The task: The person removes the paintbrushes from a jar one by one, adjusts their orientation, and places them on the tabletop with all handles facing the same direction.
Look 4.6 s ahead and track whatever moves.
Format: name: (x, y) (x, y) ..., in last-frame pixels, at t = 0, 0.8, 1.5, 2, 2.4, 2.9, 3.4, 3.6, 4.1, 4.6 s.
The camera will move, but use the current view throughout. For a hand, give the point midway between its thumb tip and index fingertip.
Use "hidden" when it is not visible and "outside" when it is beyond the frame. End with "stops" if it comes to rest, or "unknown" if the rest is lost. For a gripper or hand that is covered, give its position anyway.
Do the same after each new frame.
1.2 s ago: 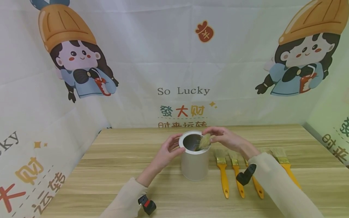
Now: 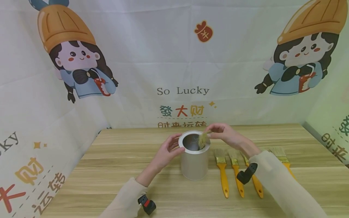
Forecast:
yellow-handled paintbrush: (202, 144) (203, 138) (212, 124) (224, 118) (234, 120) (243, 128) (256, 138) (262, 141) (279, 150) (294, 157)
right hand: (200, 133) (204, 121) (217, 108) (232, 101) (241, 103) (247, 111) (254, 118) (257, 119) (267, 125) (276, 133)

